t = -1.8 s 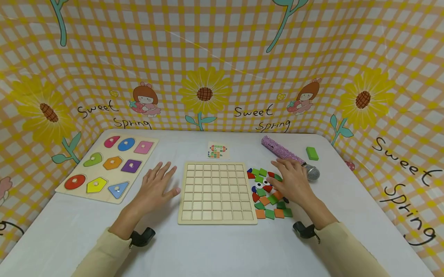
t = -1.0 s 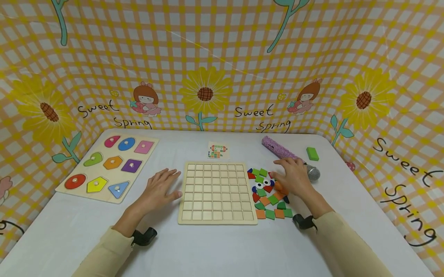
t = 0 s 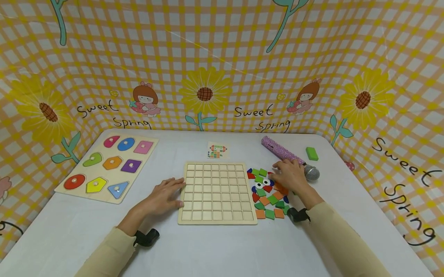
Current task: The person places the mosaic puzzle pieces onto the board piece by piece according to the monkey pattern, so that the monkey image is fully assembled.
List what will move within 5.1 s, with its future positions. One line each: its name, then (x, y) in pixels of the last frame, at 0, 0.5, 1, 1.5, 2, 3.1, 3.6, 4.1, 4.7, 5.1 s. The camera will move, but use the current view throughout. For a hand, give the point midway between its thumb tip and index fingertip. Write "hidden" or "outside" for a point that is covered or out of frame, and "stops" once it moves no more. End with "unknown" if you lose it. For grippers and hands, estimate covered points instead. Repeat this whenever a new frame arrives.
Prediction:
red quarter-circle tile: (271, 175) (271, 175) (274, 175) (274, 175) (255, 170) (201, 173) stops
right hand: (282, 171) (283, 173) (288, 176) (287, 175) (267, 170) (215, 173) (213, 174) (213, 174) (220, 170) (250, 165)

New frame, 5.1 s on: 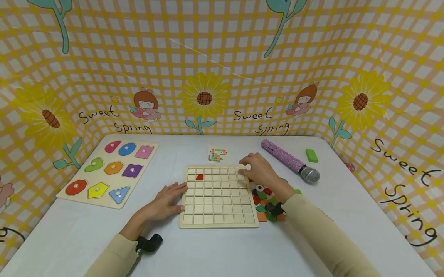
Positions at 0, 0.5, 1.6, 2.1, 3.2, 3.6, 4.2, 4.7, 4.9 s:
light green square tile: (263, 175) (263, 175) (263, 175) (243, 171) (209, 175) stops
right hand: (250, 167) (276, 171) (276, 175) (256, 171) (223, 175) (221, 176) (235, 169) (262, 171) (266, 173)

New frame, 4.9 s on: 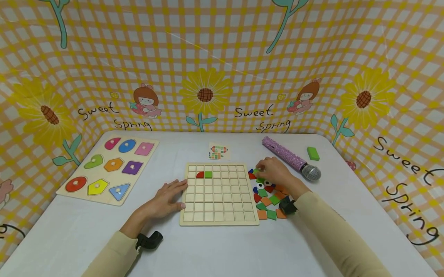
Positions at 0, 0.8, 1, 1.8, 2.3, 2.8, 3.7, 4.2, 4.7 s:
light green square tile: (257, 172) (258, 172) (258, 172) (249, 169) (223, 172) (217, 174) stops
right hand: (267, 171) (270, 172) (271, 173) (261, 170) (236, 172) (230, 174) (238, 172) (277, 177) (307, 190)

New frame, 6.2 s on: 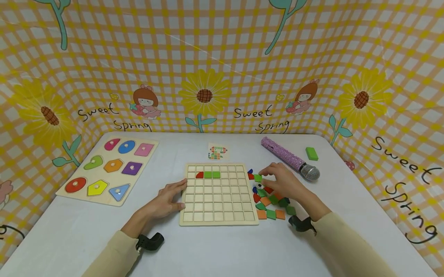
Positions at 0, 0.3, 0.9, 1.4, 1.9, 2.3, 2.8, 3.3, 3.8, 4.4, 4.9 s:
light green square tile: (258, 178) (236, 175) (227, 174) stops
red quarter-circle tile: (268, 190) (268, 190) (268, 190) (268, 190) (268, 190) (268, 190) (268, 190) (268, 189) (268, 188) (267, 187) (249, 178)
right hand: (272, 178) (251, 175) (240, 173) (238, 174) (241, 172) (257, 176) (280, 185) (280, 188) (279, 189) (277, 187) (259, 179)

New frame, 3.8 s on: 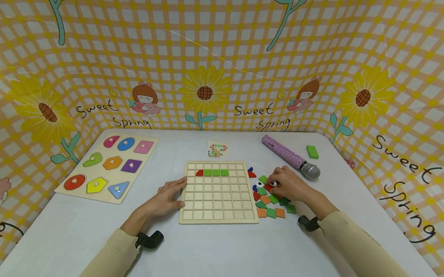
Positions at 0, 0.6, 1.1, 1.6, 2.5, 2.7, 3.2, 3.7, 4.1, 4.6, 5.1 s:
red quarter-circle tile: (268, 187) (267, 186) (249, 176) (235, 171) stops
right hand: (279, 187) (277, 186) (259, 177) (245, 172) (241, 173) (242, 172) (261, 165) (267, 168) (266, 176) (266, 187) (265, 186)

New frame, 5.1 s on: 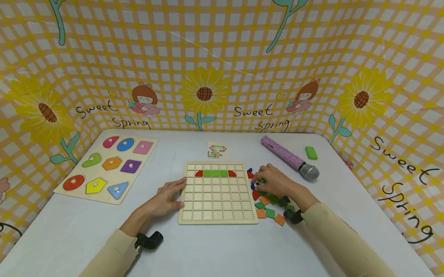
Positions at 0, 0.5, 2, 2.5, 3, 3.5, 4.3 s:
dark blue semicircle tile: (253, 186) (252, 186) (191, 178) stops
right hand: (265, 187) (264, 187) (204, 179) (205, 180) (207, 179) (240, 179) (291, 186)

